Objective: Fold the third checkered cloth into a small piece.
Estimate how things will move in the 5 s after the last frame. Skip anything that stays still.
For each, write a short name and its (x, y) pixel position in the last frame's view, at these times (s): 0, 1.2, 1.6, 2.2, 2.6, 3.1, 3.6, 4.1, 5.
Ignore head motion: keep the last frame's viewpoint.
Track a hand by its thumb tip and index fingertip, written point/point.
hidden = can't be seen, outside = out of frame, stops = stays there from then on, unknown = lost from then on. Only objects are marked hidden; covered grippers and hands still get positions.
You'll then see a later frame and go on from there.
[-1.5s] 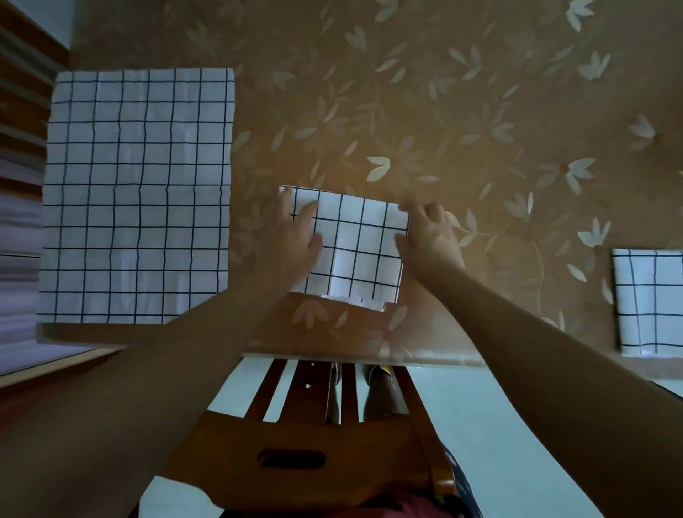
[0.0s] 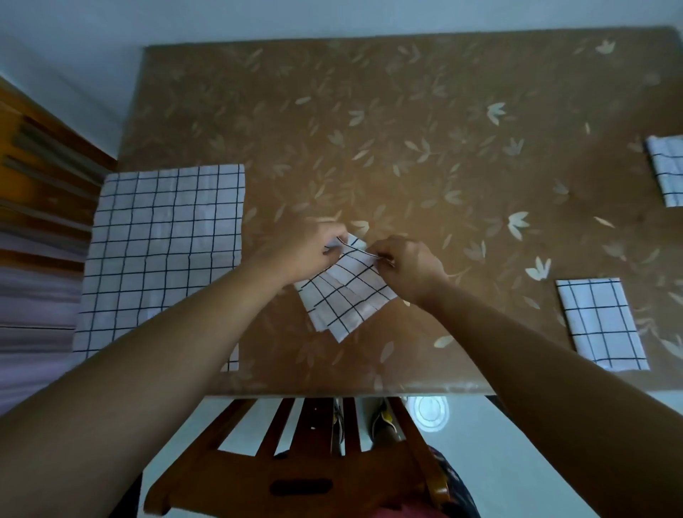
white checkered cloth: (346, 288) (320, 267) (335, 263) (370, 276) (358, 285) (356, 293) (356, 293) (356, 293) (367, 307)
left hand: (338, 248)/(342, 243) (287, 248)/(272, 247) (272, 225)/(270, 201) (327, 280)/(324, 273) (320, 287)/(325, 251) (345, 298)/(337, 269) (346, 290)/(335, 262) (348, 293)/(330, 259) (329, 262)/(329, 257)
right hand: (384, 262)/(368, 253) (378, 241)/(387, 247) (386, 227)/(385, 218) (397, 241)/(393, 246) (400, 281)/(390, 267) (358, 304)/(368, 268) (354, 293)/(364, 263) (353, 291)/(368, 252) (368, 268)/(376, 239)

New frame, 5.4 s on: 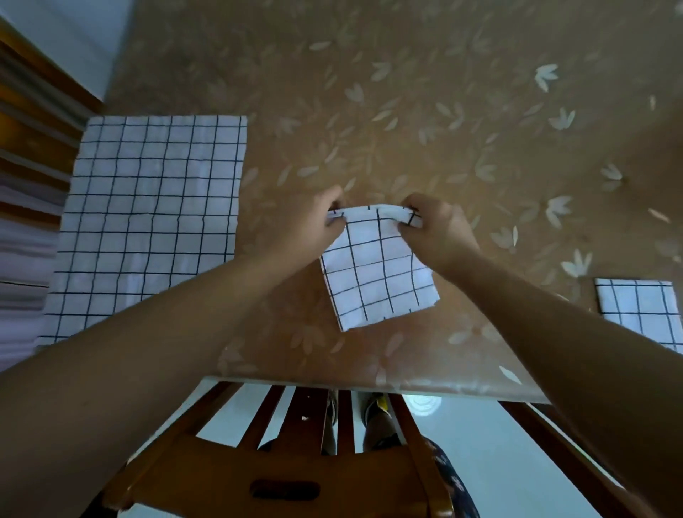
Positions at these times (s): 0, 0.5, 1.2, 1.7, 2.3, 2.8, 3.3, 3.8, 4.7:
white checkered cloth: (377, 265) (370, 252) (371, 264) (363, 261) (362, 262) (362, 262) (366, 291) (359, 317) (327, 298)
left hand: (341, 215)/(339, 217) (337, 295)/(335, 291) (330, 268)/(328, 277) (328, 271)/(321, 255) (351, 277)/(335, 237) (352, 279)/(335, 238) (332, 267)/(335, 267) (323, 301)/(333, 284) (299, 299)/(281, 249)
right hand: (407, 221)/(401, 218) (394, 294)/(393, 284) (408, 257)/(416, 248) (409, 267)/(397, 242) (363, 279)/(371, 235) (364, 280)/(374, 235) (376, 265)/(375, 244) (374, 290)/(369, 271) (353, 302)/(365, 266)

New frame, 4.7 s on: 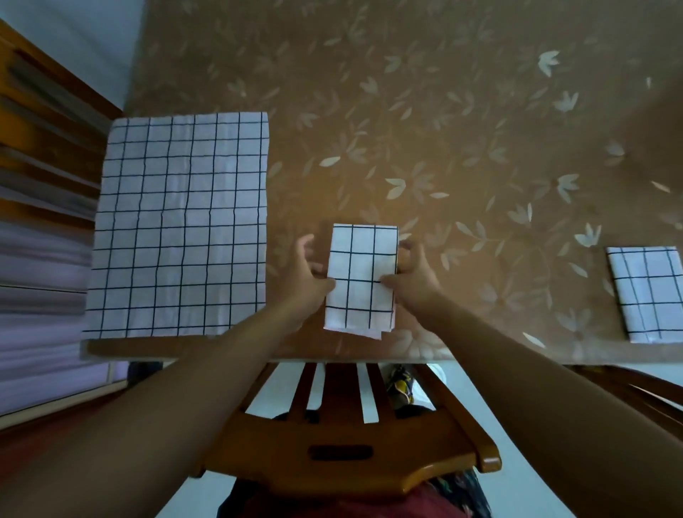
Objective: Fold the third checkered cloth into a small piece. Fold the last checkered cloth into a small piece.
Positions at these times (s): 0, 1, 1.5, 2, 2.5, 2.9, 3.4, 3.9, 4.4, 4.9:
white checkered cloth: (362, 279) (345, 289) stops
left hand: (335, 281)/(315, 235) (332, 312)/(332, 253) (347, 306)/(331, 248) (265, 346)/(249, 311) (179, 435)/(155, 387) (87, 408)/(78, 358) (65, 357)/(80, 302) (90, 310)/(96, 270) (115, 233)/(109, 206) (101, 222)/(102, 205)
right hand: (387, 280)/(395, 247) (359, 317)/(366, 253) (347, 301)/(357, 248) (347, 310)/(351, 278) (288, 376)/(293, 333) (140, 377)/(161, 317) (118, 341)/(155, 291) (200, 288)/(221, 254) (228, 221)/(246, 201) (224, 216)/(250, 199)

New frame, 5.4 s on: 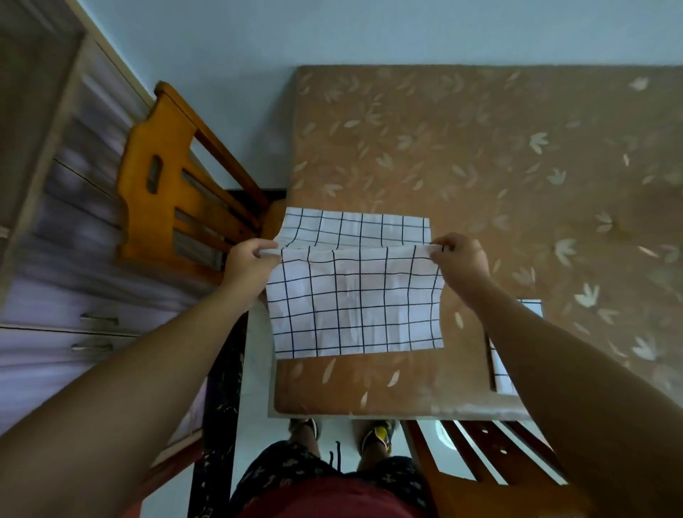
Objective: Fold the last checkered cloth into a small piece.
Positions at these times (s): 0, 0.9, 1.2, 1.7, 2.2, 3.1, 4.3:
white checkered cloth: (355, 276) (349, 225) (316, 242) (342, 236) (342, 229) (382, 303) (378, 293)
left hand: (279, 254)/(277, 244) (329, 167)/(322, 175) (340, 175)/(335, 180) (346, 132)/(345, 145) (278, 106)/(280, 130) (310, 268)/(313, 236) (312, 282)/(306, 256)
right hand: (434, 248)/(428, 249) (418, 218)/(425, 184) (354, 196)/(359, 202) (386, 181)/(399, 199) (472, 219)/(482, 238) (466, 239)/(468, 239) (434, 268)/(441, 258)

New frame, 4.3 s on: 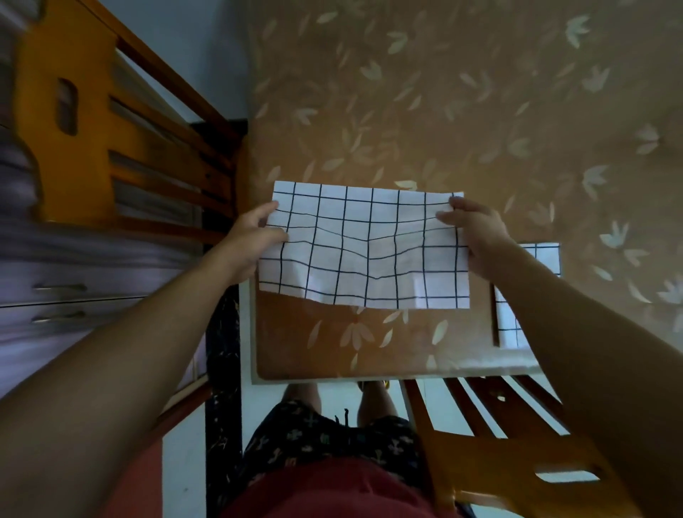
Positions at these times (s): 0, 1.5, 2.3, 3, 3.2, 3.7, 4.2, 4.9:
white checkered cloth: (367, 247) (353, 238) (351, 257) (364, 247) (364, 247) (364, 247) (363, 262) (376, 212)
left hand: (287, 239)/(278, 206) (326, 257)/(310, 184) (283, 199)/(280, 194) (332, 232)/(329, 186) (333, 229)/(326, 185) (308, 223)/(285, 179) (294, 236)/(273, 197) (293, 217)/(266, 211)
right hand: (433, 214)/(443, 201) (372, 253)/(382, 180) (437, 203)/(429, 204) (449, 189)/(437, 173) (360, 227)/(360, 194) (402, 213)/(424, 173) (366, 200)/(363, 191) (407, 182)/(396, 182)

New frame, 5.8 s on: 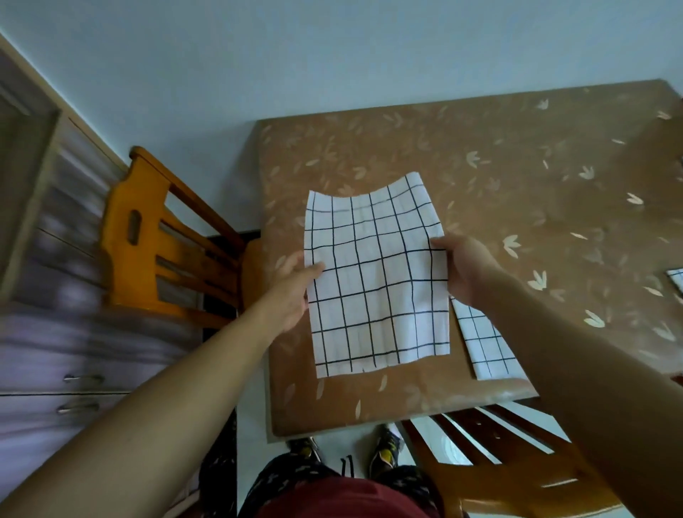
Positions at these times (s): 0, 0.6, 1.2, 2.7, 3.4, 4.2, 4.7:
white checkered cloth: (377, 278) (348, 288) (348, 275) (342, 313) (342, 313) (348, 322) (326, 268)
left hand: (331, 258)/(314, 247) (303, 254)/(301, 243) (305, 247)/(301, 250) (336, 321)/(322, 288) (337, 321)/(323, 287) (303, 326)/(291, 302) (277, 285)/(252, 291)
right hand: (429, 245)/(419, 245) (409, 250)/(407, 243) (408, 252)/(413, 254) (345, 320)/(351, 288) (348, 316)/(361, 281) (352, 292)/(343, 281) (342, 269)/(331, 263)

